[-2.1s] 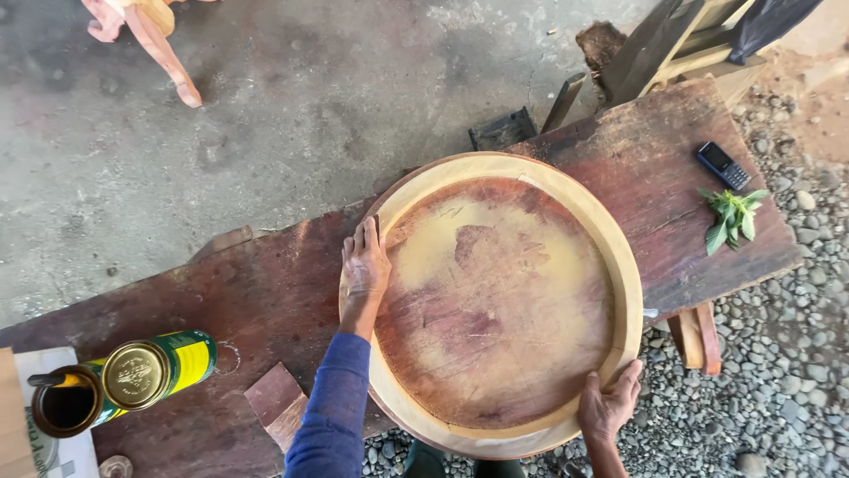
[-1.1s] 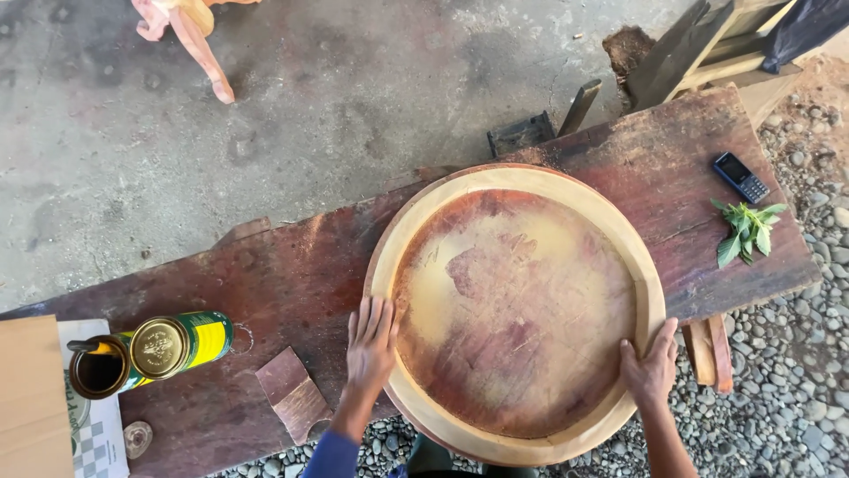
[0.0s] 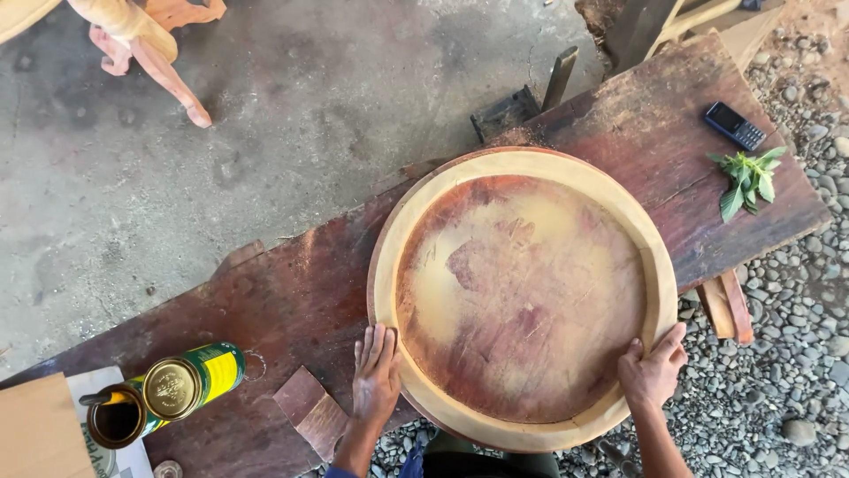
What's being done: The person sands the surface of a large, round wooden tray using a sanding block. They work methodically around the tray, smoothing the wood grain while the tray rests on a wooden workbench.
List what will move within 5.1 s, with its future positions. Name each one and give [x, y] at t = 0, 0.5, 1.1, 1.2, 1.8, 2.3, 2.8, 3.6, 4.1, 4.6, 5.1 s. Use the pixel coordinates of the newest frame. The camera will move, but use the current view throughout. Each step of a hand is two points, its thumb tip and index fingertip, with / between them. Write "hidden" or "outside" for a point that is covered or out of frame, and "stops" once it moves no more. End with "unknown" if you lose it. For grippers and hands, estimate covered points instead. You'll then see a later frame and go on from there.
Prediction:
left hand: [398, 354]/[389, 330] [401, 311]/[397, 288] [405, 286]/[402, 264] [399, 299]/[396, 278] [390, 297]/[383, 276] [395, 255]/[393, 237] [435, 199]/[431, 180] [414, 240]/[419, 217] [443, 209]/[448, 188] [452, 203]/[454, 180] [462, 174]/[462, 154]

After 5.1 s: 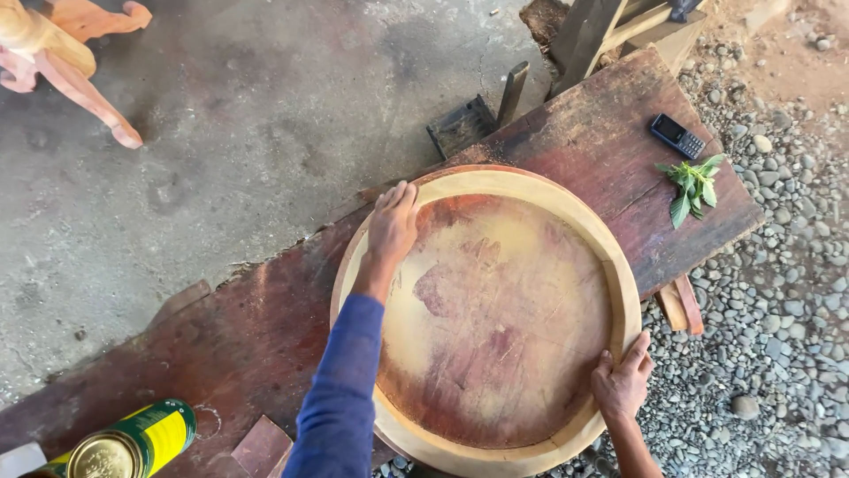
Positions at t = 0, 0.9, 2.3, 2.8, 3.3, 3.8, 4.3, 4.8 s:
small dark sanding piece: hidden hidden hidden [350, 399] [369, 429] [356, 429] [339, 396] [335, 313]
left hand: [414, 209]/[411, 188] [351, 291]/[347, 273] [360, 348]/[351, 329] [372, 390]/[370, 374] [393, 422]/[388, 406] [382, 432]/[374, 415] [363, 393]/[357, 375] [360, 318]/[356, 297]

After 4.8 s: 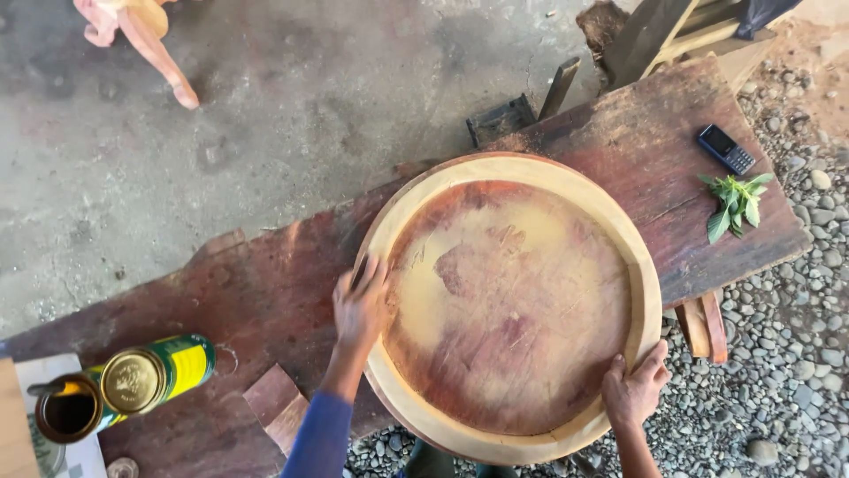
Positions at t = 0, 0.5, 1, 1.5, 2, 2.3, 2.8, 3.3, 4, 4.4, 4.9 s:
small dark sanding piece: [361, 274] [402, 192] [406, 193] [388, 214] [375, 234] [443, 166] [405, 189] [410, 190] [359, 317] hidden hidden
left hand: [384, 283]/[383, 261] [421, 205]/[424, 184] [427, 210]/[433, 190] [407, 230]/[415, 212] [394, 258]/[398, 237] [463, 188]/[466, 165] [415, 212]/[428, 184] [431, 202]/[423, 173] [374, 322]/[351, 300] [380, 304]/[365, 278] [380, 291]/[377, 263]
right hand: [618, 359]/[670, 343] [616, 364]/[668, 349] [615, 365]/[668, 349] [616, 365]/[667, 348] [619, 361]/[671, 345] [620, 361]/[672, 346] [618, 361]/[671, 344] [603, 391]/[649, 380] [614, 295]/[633, 250] [619, 294]/[650, 264] [623, 290]/[654, 275]

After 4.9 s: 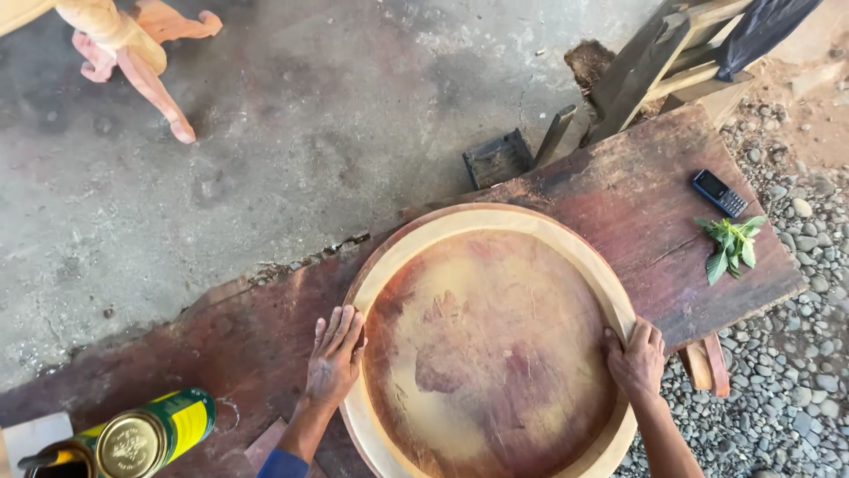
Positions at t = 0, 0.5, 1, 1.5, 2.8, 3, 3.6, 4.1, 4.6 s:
large round wooden tray: [490, 355] [487, 350] [482, 354] [484, 355] [474, 356] stops
left hand: [365, 339]/[361, 311] [387, 312]/[381, 281] [418, 270]/[414, 242] [432, 251]/[422, 229] [455, 239]/[456, 216] [399, 286]/[401, 254] [435, 259]/[431, 232] [508, 237]/[498, 222] [519, 245]/[510, 218]
right hand: [608, 331]/[639, 316] [606, 336]/[638, 324] [605, 340]/[635, 334] [605, 342]/[637, 342] [604, 342]/[636, 334] stops

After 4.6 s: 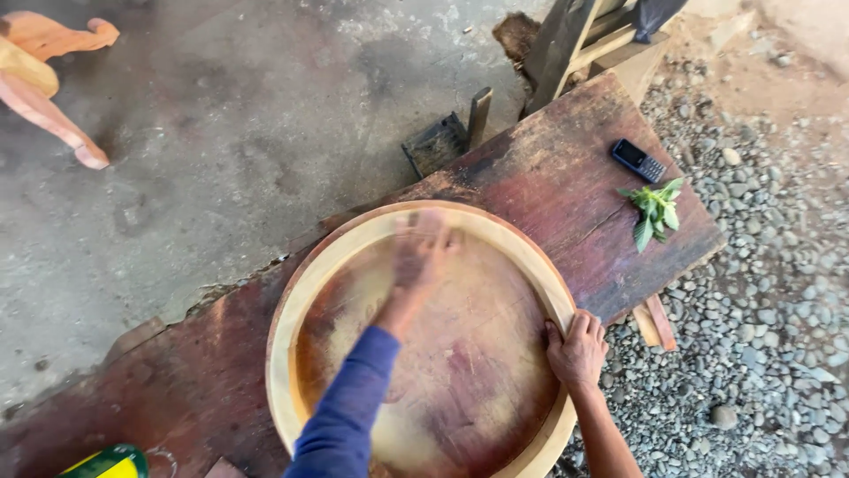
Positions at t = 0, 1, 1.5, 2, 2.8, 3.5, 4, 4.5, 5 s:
large round wooden tray: [423, 356] [437, 356] [440, 354] [438, 356] [431, 353] [422, 352] [429, 355] [441, 353] [435, 347]
left hand: [457, 244]/[444, 218] [315, 334]/[300, 305] [314, 341]/[301, 311] [349, 296]/[336, 267] [348, 297]/[340, 267] [409, 229]/[393, 207] [347, 302]/[336, 270] [316, 372]/[295, 349] [352, 455]/[319, 434]

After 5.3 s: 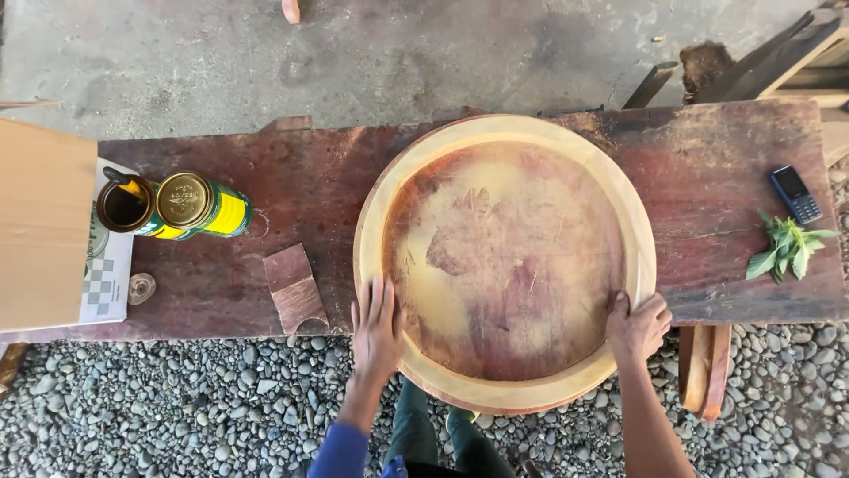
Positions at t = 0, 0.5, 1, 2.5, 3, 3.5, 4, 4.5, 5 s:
left hand: [404, 310]/[387, 281] [398, 250]/[381, 224] [398, 222]/[383, 199] [398, 195]/[393, 179] [435, 166]/[440, 154] [565, 151]/[568, 130] [407, 248]/[403, 221] [416, 332]/[406, 301] [425, 352]/[414, 319]
right hand: [618, 297]/[652, 300] [617, 300]/[653, 303] [618, 300]/[651, 307] [625, 306]/[660, 310] [627, 308]/[660, 312] [627, 305]/[660, 308] [625, 302]/[659, 306] [621, 301]/[669, 287] [540, 374]/[552, 348]

